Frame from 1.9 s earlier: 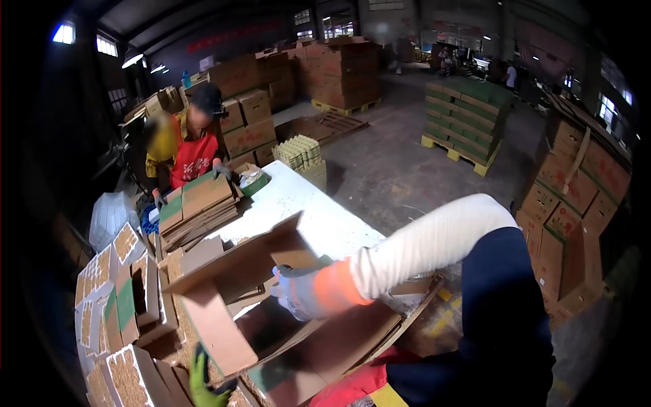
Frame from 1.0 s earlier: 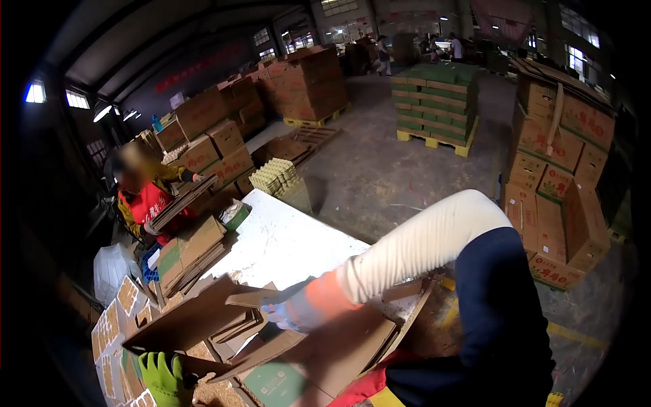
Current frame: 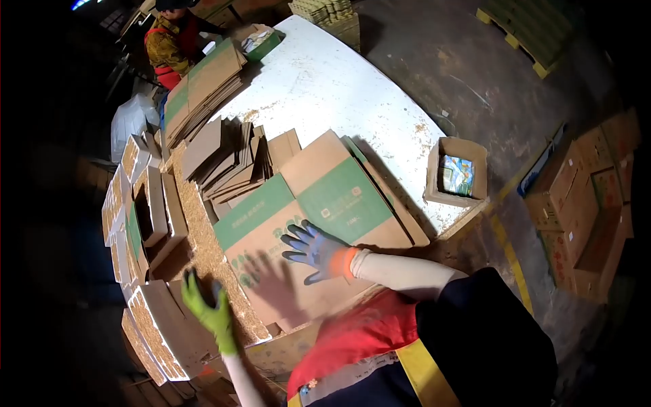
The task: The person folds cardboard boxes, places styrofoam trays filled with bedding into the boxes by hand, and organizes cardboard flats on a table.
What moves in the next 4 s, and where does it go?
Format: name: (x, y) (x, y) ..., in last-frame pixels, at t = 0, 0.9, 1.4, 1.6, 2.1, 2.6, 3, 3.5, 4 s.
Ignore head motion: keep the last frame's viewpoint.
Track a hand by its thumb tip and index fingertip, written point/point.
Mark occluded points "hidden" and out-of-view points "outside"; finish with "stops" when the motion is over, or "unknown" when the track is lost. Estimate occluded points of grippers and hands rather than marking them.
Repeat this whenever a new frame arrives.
brown cardboard box with green print: (310, 232) (327, 226) (331, 220) (329, 223) (327, 237) (328, 230) (338, 256) (331, 238) (333, 244)
stack of flattened cardboard boxes: (381, 198) (330, 245) (328, 240) (324, 238) (315, 246) (317, 241) (302, 224) (293, 210) (301, 216)
left hand: (218, 286)/(192, 276) (257, 272)/(256, 268) (251, 278)/(255, 268) (250, 276)/(256, 268) (243, 277)/(254, 273) (240, 285)/(249, 275) (248, 305)/(245, 282) (259, 308)/(237, 280) (262, 317)/(252, 291)
right hand: (306, 279)/(287, 252) (371, 194)/(367, 179) (390, 178)/(380, 178) (389, 186)/(381, 179) (360, 194)/(348, 204) (394, 214)/(381, 202) (386, 202)/(376, 188) (376, 210)/(367, 196) (385, 213)/(376, 198)

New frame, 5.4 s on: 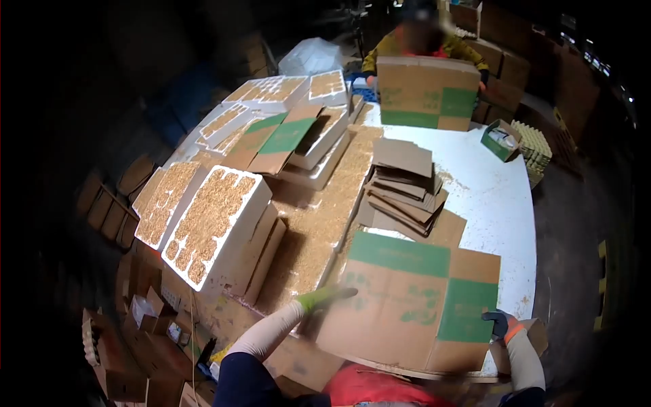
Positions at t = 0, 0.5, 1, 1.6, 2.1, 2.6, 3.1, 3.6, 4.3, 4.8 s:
brown cardboard box with green print: (273, 139) (272, 139) (376, 153) (445, 271) (416, 313) (414, 307) (398, 298) stops
left hand: (356, 292)/(357, 294) (268, 161)/(273, 158) (369, 251)/(372, 241) (305, 299)/(310, 285) (337, 330)/(330, 309) (336, 321)/(326, 301) (348, 321)/(326, 295) (346, 321)/(325, 298) (348, 370)/(332, 353) (264, 394)/(253, 384)
right hand: (485, 316)/(477, 314) (484, 316)/(482, 302) (488, 291)/(510, 271) (526, 297)/(521, 288) (492, 312)/(496, 306) (493, 309)/(507, 298) (466, 303)/(456, 301) (426, 296)/(423, 292) (502, 301)/(505, 295) (323, 342)/(328, 320)

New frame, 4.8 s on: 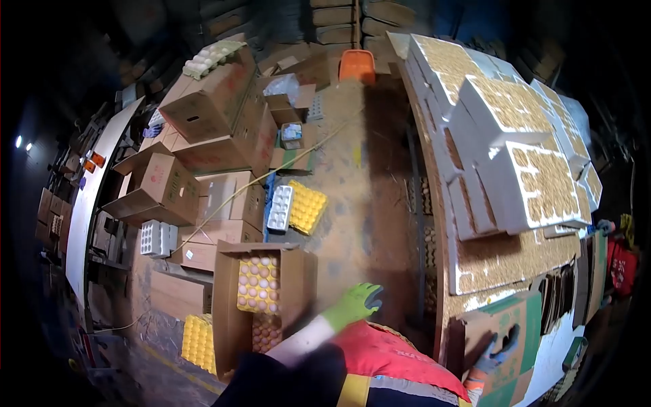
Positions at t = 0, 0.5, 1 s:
left hand: (378, 306)/(381, 288) (337, 249)/(336, 231) (347, 167)/(343, 156)
right hand: (497, 337)/(516, 330) (402, 234)/(406, 222) (362, 150)/(366, 151)

